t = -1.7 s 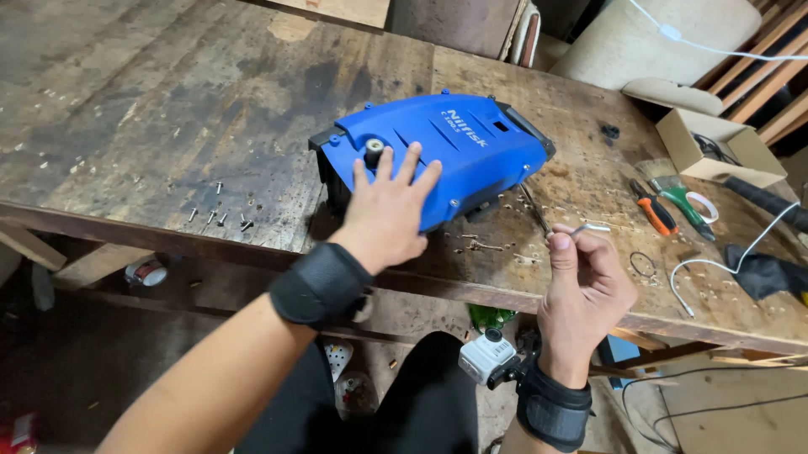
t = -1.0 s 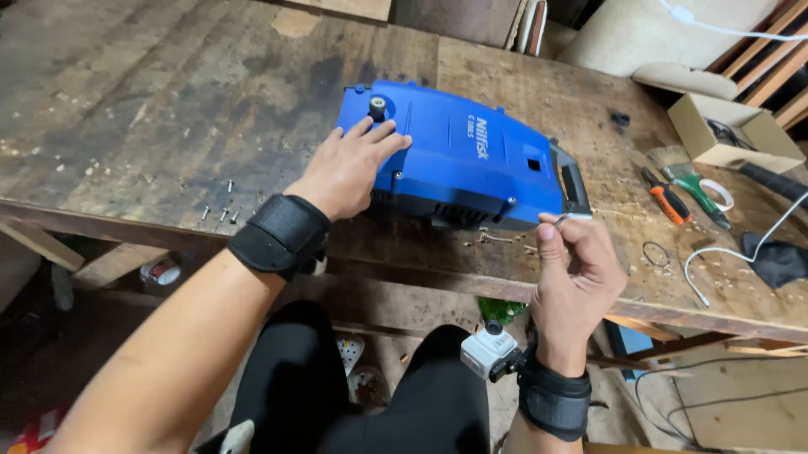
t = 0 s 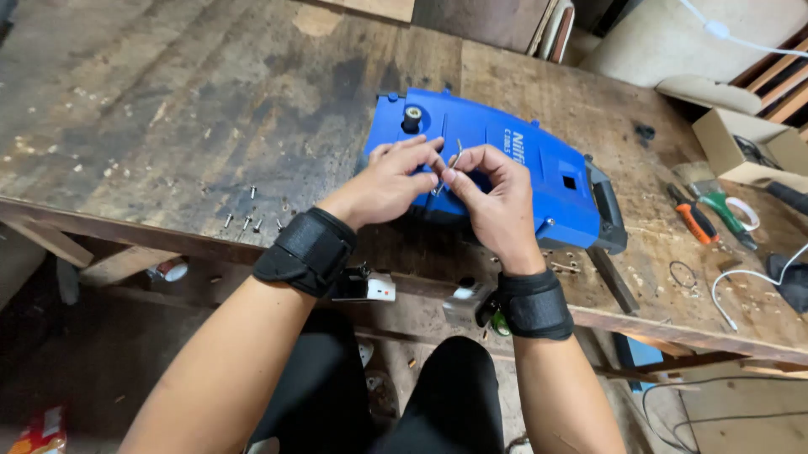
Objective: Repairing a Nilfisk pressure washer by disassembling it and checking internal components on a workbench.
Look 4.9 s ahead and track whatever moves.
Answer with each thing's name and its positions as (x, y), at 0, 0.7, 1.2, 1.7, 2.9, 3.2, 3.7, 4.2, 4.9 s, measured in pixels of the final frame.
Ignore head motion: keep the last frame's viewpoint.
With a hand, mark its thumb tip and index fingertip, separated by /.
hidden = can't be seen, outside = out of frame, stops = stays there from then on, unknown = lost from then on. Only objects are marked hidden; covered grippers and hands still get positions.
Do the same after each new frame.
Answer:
silver L-shaped hex key: (454, 160) (457, 161) (454, 161) (449, 164) (444, 161) (438, 164) stops
left hand: (434, 183)/(442, 176) (438, 190)/(437, 182) (434, 185)/(438, 183) (434, 189)/(434, 183) (436, 197)/(429, 187) (436, 197)/(429, 187) (435, 197)/(427, 185) (435, 197)/(430, 186) (434, 197)/(443, 169)
right hand: (446, 173)/(455, 176) (449, 173)/(457, 173) (449, 171)/(457, 172) (445, 176)/(454, 178) (447, 148)/(451, 144) (441, 160)/(435, 158) (438, 159)/(457, 154) (445, 156)/(443, 161) (432, 158)/(433, 151)

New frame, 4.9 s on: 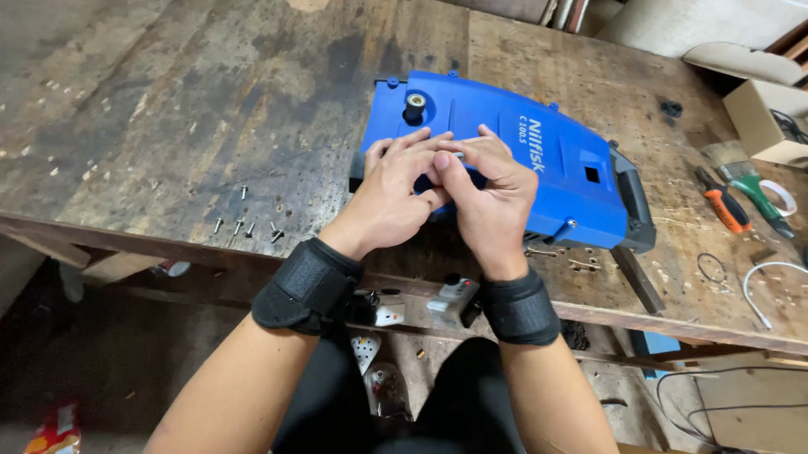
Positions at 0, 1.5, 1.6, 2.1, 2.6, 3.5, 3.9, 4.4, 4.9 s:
silver L-shaped hex key: (444, 159) (452, 166) (456, 164) (457, 151) (461, 155) (453, 161) (454, 160) (456, 153) (456, 143)
left hand: (442, 196)/(452, 164) (450, 185)/(450, 177) (452, 186)/(449, 175) (455, 183)/(453, 179) (452, 187)/(444, 184) (453, 189)/(450, 176) (456, 186)/(446, 180) (458, 189)/(442, 189) (457, 189)/(437, 190)
right hand: (440, 156)/(440, 148) (460, 155)/(449, 163) (461, 155)/(451, 164) (460, 157)/(470, 152) (485, 149)/(465, 142) (458, 154)/(454, 149) (448, 165)/(453, 154) (471, 140)/(473, 146) (458, 151)/(463, 143)

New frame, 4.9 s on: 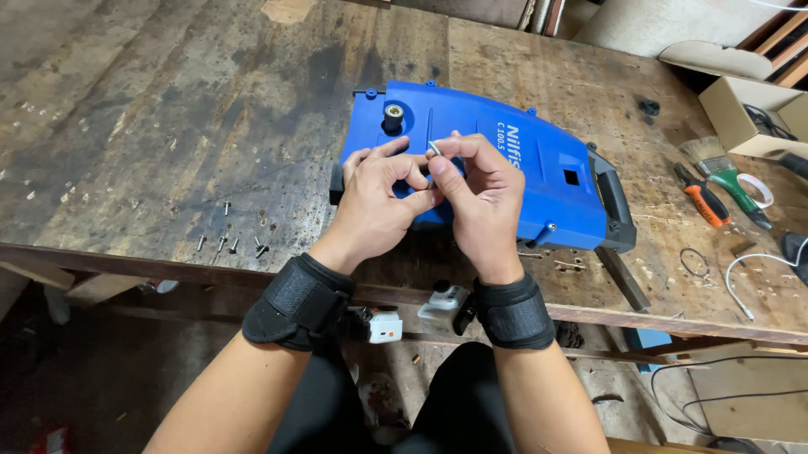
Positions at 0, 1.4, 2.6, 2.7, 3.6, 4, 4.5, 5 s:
silver L-shaped hex key: (432, 154) (429, 157) (431, 162) (435, 165) (425, 164) (429, 168) (438, 174) (437, 164)
left hand: (438, 198)/(418, 200) (425, 192)/(419, 192) (430, 192)/(436, 169) (426, 202)/(415, 202) (428, 203)/(411, 206) (429, 206)/(419, 196) (441, 198)/(422, 199) (435, 203)/(441, 172)
right hand: (434, 161)/(439, 154) (429, 153)/(424, 149) (415, 154)/(416, 158) (420, 149)/(421, 161) (422, 167)/(434, 157) (438, 166)/(428, 160) (455, 163)/(462, 161) (418, 175)/(444, 142)

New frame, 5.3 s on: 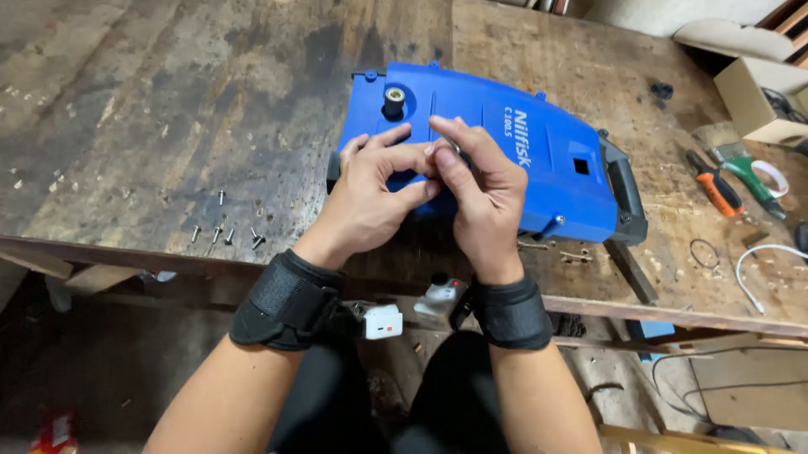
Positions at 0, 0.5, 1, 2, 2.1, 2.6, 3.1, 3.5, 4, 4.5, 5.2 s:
silver L-shaped hex key: (442, 151) (448, 148) (444, 153) (443, 146) (439, 147) (462, 119) (474, 116) (461, 121) (455, 122) (453, 113) (580, 166)
small silver screw: hidden hidden hidden hidden hidden hidden (199, 191) (164, 230) (162, 244) hidden hidden
left hand: (435, 190)/(439, 178) (437, 184)/(434, 181) (441, 187)/(436, 174) (440, 185)/(418, 182) (441, 188)/(423, 185) (422, 189)/(413, 180) (195, 191)/(187, 182) (171, 230)/(162, 227) (163, 241)/(164, 233) (160, 248)/(150, 231) (523, 225)/(540, 188)
right hand: (441, 153)/(439, 124) (440, 159)/(457, 123) (426, 162)/(434, 160) (430, 158)/(437, 159) (435, 158)/(434, 159) (468, 124)/(453, 131) (477, 122)/(468, 130) (455, 131)/(453, 136) (454, 129)/(452, 142) (451, 119)/(446, 130) (582, 173)/(582, 169)

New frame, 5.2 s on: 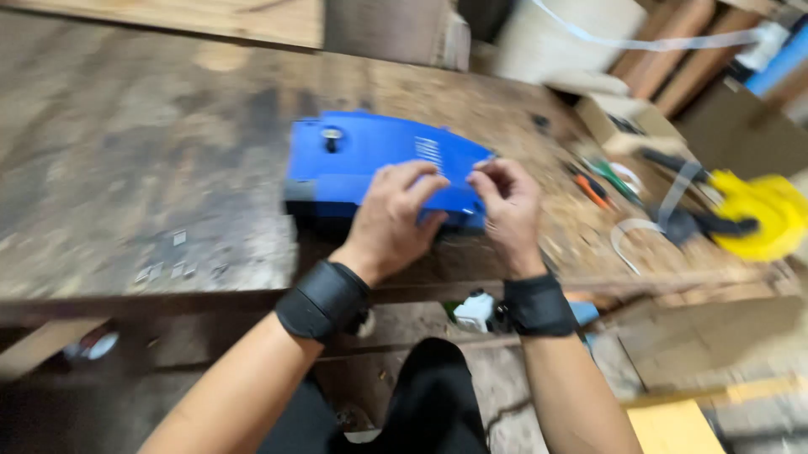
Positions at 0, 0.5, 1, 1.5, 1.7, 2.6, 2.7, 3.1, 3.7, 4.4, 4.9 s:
silver L-shaped hex key: (480, 168) (485, 185) (485, 191) (489, 186) (490, 189) (478, 201) (478, 196) (484, 196) (478, 189) (482, 193) (485, 193)
left hand: (442, 218)/(447, 185) (459, 226)/(472, 198) (464, 221)/(471, 194) (467, 221)/(472, 196) (469, 218)/(470, 201) (480, 204)/(475, 199) (477, 207)/(474, 198) (480, 214)/(477, 203) stops
right hand: (482, 173)/(482, 170) (480, 191)/(484, 189) (479, 191)/(487, 193) (484, 190)/(489, 191) (483, 192)/(486, 193) (478, 173)/(492, 186) (478, 170)/(489, 181) (497, 194)/(475, 178) (495, 188)/(482, 172) (486, 172)/(502, 180) (490, 172)/(515, 189)

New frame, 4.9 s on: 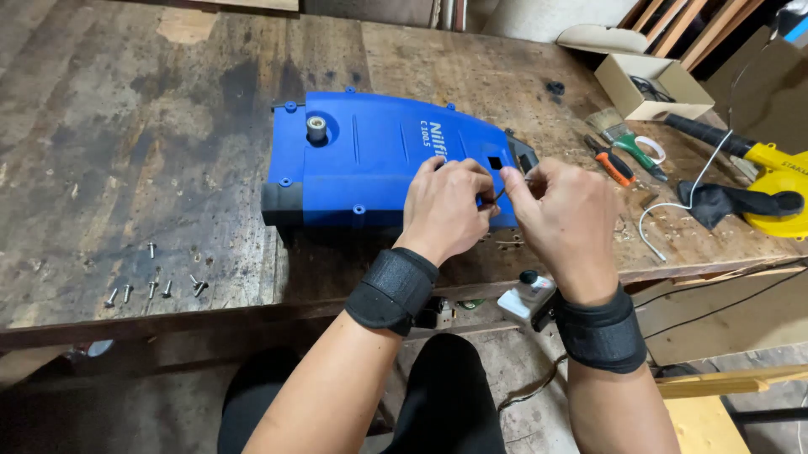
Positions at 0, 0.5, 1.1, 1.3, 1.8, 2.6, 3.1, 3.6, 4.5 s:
silver L-shaped hex key: (500, 193) (498, 197) (503, 189) (500, 195) (501, 185) (503, 182) (486, 177) (488, 185) (502, 170)
right hand: (507, 169)/(534, 187) (491, 191)/(501, 169) (516, 190)/(501, 171) (509, 176)/(526, 169) (512, 183)/(508, 160) (514, 176)/(508, 166) (499, 173)/(502, 163) (496, 177)/(492, 180) (501, 166)/(508, 158)

